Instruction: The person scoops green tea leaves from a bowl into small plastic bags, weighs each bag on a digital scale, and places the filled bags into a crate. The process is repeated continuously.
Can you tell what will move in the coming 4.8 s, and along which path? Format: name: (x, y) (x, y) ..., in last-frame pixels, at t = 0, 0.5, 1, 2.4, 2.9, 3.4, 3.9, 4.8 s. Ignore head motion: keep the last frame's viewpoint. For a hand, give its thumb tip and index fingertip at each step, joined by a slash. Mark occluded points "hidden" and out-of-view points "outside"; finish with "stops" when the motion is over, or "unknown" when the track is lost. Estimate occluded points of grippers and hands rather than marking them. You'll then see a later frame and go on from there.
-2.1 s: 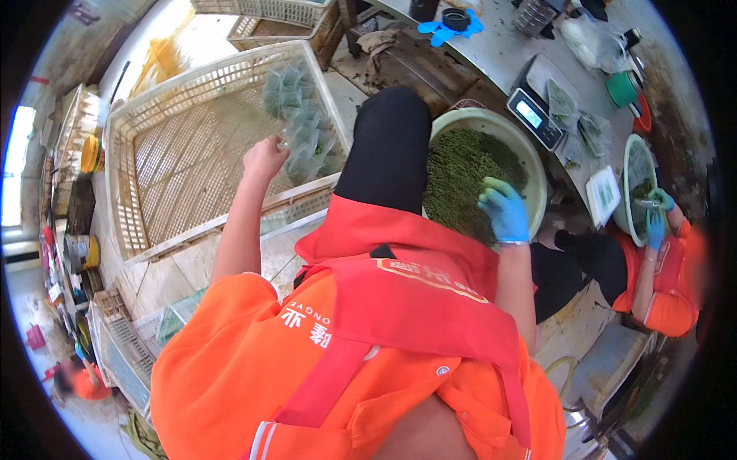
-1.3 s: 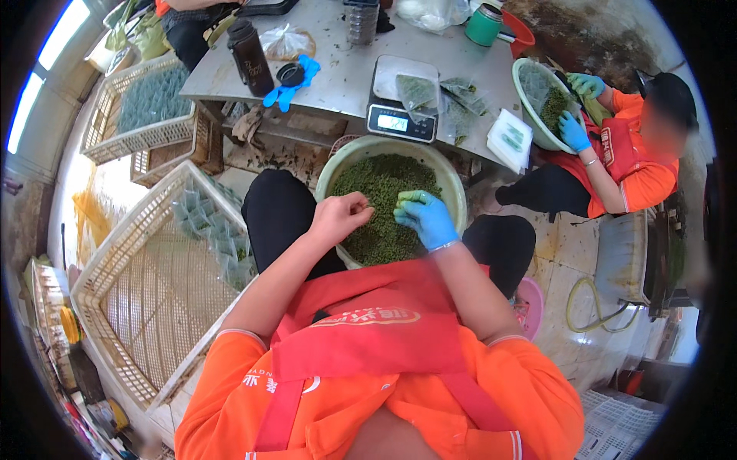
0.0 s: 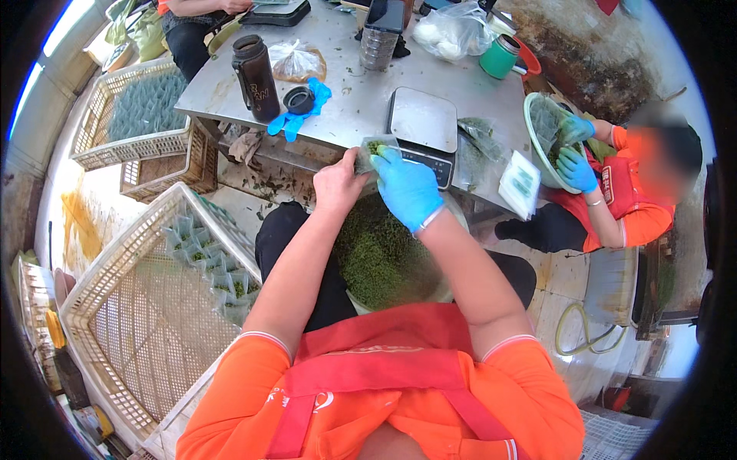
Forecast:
small clear bag of green leaves: (378, 153) (375, 158) (363, 152) (225, 326) (246, 310) stops
small clear bag of green leaves: (480, 137) (480, 137) (477, 131) (417, 124) stops
small sprig of green leaves: hidden hidden hidden hidden (409, 267) (441, 160) (426, 159) (434, 184)
left hand: (363, 176)/(354, 151) (359, 180)/(359, 150) (370, 168)/(343, 146) (224, 310)/(222, 312) (205, 291)/(199, 282) (299, 201)/(301, 191) (362, 213)/(365, 202) (393, 247)/(394, 232)
right hand: (385, 176)/(377, 162) (366, 181)/(363, 170) (481, 128)/(479, 117) (390, 276)/(397, 255) (405, 257)/(404, 253) (437, 171)/(438, 156) (423, 171)/(427, 162) (429, 196)/(433, 182)

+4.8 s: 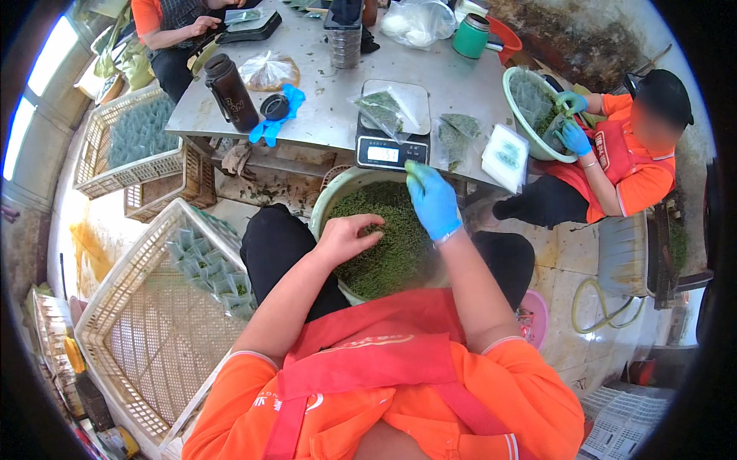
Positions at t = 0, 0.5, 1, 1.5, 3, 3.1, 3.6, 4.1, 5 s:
small sprig of green leaves: (411, 168) (403, 143) (406, 146) (378, 223) (379, 235) (379, 234) (378, 229) (376, 223) hidden
left hand: (379, 235)/(379, 221) (376, 227)/(376, 216) (370, 220)/(369, 205) (372, 219)/(374, 213) (372, 238)/(368, 236) (367, 235)/(363, 231) (371, 216)/(372, 214) (374, 225)/(372, 222) (349, 181)/(347, 169)
right hand: (407, 180)/(410, 166) (403, 154)/(405, 139) (410, 162)/(411, 157) (386, 217)/(383, 206) (386, 233)/(384, 228) (393, 242)/(390, 237) (399, 201)/(396, 190) (384, 227)/(383, 225) (419, 179)/(414, 171)

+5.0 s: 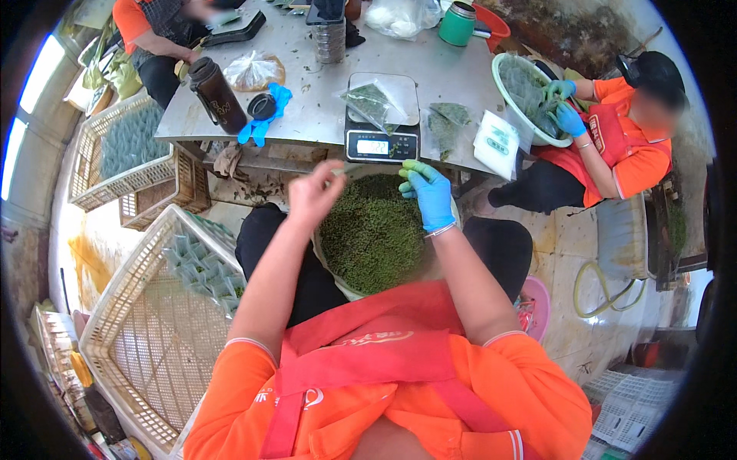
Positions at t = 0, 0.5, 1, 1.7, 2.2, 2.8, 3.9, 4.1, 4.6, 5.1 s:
small clear bag of green leaves: (373, 103) (373, 103) (373, 104) (337, 148) (317, 143) (263, 160) hidden hidden hidden hidden
small clear bag of green leaves: (450, 114) (450, 114) (450, 114) (450, 114) (450, 114) (413, 73) (375, 103) (375, 103) (375, 103) (350, 114)
left hand: (340, 177)/(338, 164) (316, 154)/(313, 147) (333, 160)/(328, 151) (338, 167)/(323, 140) (327, 151)/(300, 135) (258, 164)/(255, 157) (231, 248)/(219, 235) (356, 244)/(357, 220) (368, 238)/(367, 224) (327, 147)/(308, 129)
right hand: (411, 171)/(406, 163) (394, 157)/(393, 145) (386, 139)/(384, 123) (345, 162)/(337, 156) (409, 147)/(400, 131) (421, 91)/(418, 77) (377, 262)/(378, 251) (382, 242)/(381, 235) (395, 146)/(392, 127) (357, 137)/(357, 134)

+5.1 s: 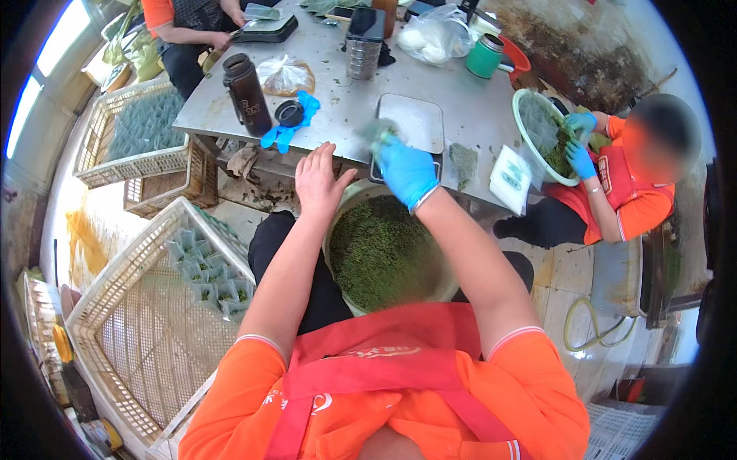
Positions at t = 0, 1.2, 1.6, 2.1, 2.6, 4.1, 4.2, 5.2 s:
small clear bag of green leaves: (378, 135) (340, 164) (247, 196) (205, 335) (228, 318) stops
small clear bag of green leaves: (463, 164) (460, 163) (450, 124) (415, 136) (415, 136) (415, 136) (415, 136) (412, 129)
left hand: (350, 163)/(335, 143) (354, 172)/(325, 156) (249, 198)/(239, 189) (200, 316)/(197, 327) (236, 322)/(219, 319) (347, 200)/(346, 193) (348, 201)/(348, 194) (356, 190)/(349, 174)
right hand: (382, 158)/(381, 154) (451, 186)/(464, 168) (453, 131)/(452, 117) (398, 218)/(394, 202) (380, 296)/(381, 284) (390, 207)/(388, 210) (387, 215)/(386, 219) (404, 153)/(400, 139)

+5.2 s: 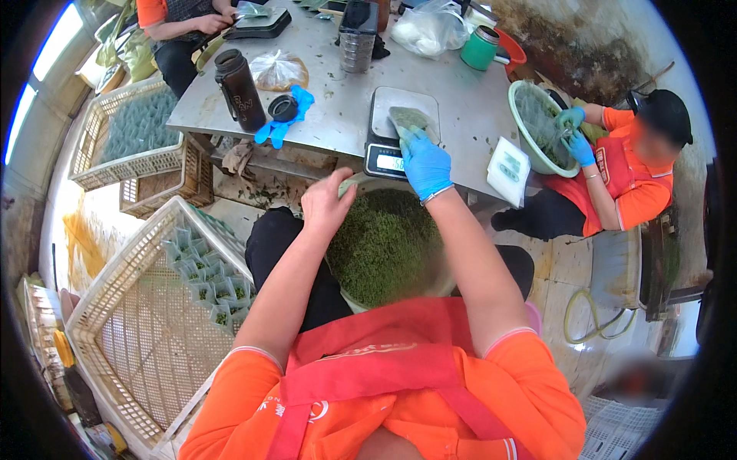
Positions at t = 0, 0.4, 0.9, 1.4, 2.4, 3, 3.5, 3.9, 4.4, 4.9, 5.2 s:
small clear bag of green leaves: (409, 122) (355, 157) (349, 157) (336, 158) (225, 324) hidden hidden hidden hidden hidden hidden
small clear plastic bag: hidden hidden hidden (508, 162) (419, 180) (364, 271) (376, 258) (361, 253) (351, 225) (364, 230) (376, 234)
handful of green leaves: hidden hidden hidden hidden hidden hidden hidden hidden hidden (394, 235) (415, 234)
left hand: (353, 184)/(346, 168) (346, 174)/(338, 151) (343, 179)/(336, 153) (331, 165)/(316, 154) (224, 316)/(207, 316) (337, 276)/(348, 274) (378, 279)/(368, 278) (367, 280)/(364, 276) (343, 224)/(339, 218) (359, 225)/(354, 224) (371, 229)/(366, 228)
right hand: (401, 146)/(397, 132) (356, 174)/(348, 159) (355, 183)/(345, 169) (492, 173)/(504, 166) (443, 210)/(437, 197) (403, 246)/(387, 253) (382, 265)/(378, 263) (378, 270)/(379, 264) (364, 230)/(373, 208) (403, 221)/(399, 217) (427, 216)/(417, 213)

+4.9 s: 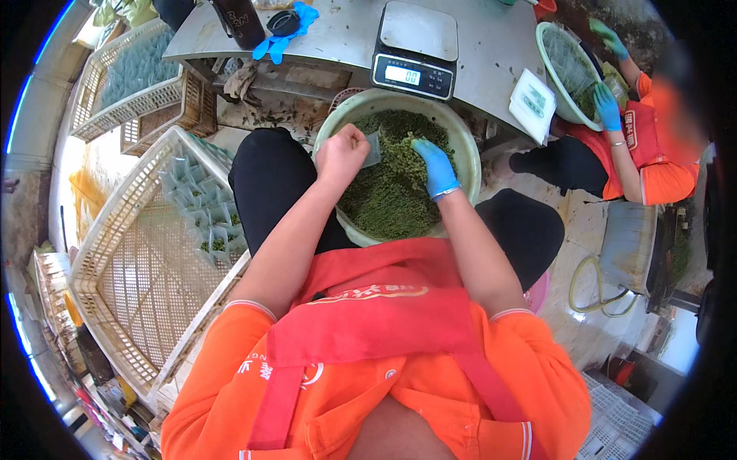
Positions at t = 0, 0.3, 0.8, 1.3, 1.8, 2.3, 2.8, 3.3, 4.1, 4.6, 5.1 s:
small clear plastic bag: (370, 149) (383, 155) (385, 160) (388, 152) (389, 156) (387, 151) (384, 151) (389, 154) (384, 160) (387, 171) (418, 72)
handful of green leaves: (403, 159) (426, 158) (409, 159) (406, 166) (407, 172) (405, 165) (400, 167) (400, 155) (395, 158) hidden hidden
left hand: (363, 143)/(359, 143) (377, 149)/(372, 149) (383, 150)/(378, 151) (383, 147)/(379, 149) (384, 149)/(379, 147) (383, 148)/(379, 148) (380, 147)/(374, 146) (385, 146)/(382, 146) (377, 144)/(374, 145) (382, 164)/(378, 160) (341, 111)/(340, 108)
right hand: (413, 144)/(410, 140) (440, 138)/(429, 135) (414, 144)/(412, 137) (408, 151)/(405, 134) (397, 155)/(394, 153) (404, 156)/(395, 148) (397, 150)/(395, 146) (395, 158)/(394, 148) (408, 152)/(409, 136) (389, 169)/(393, 162) (432, 75)/(429, 64)

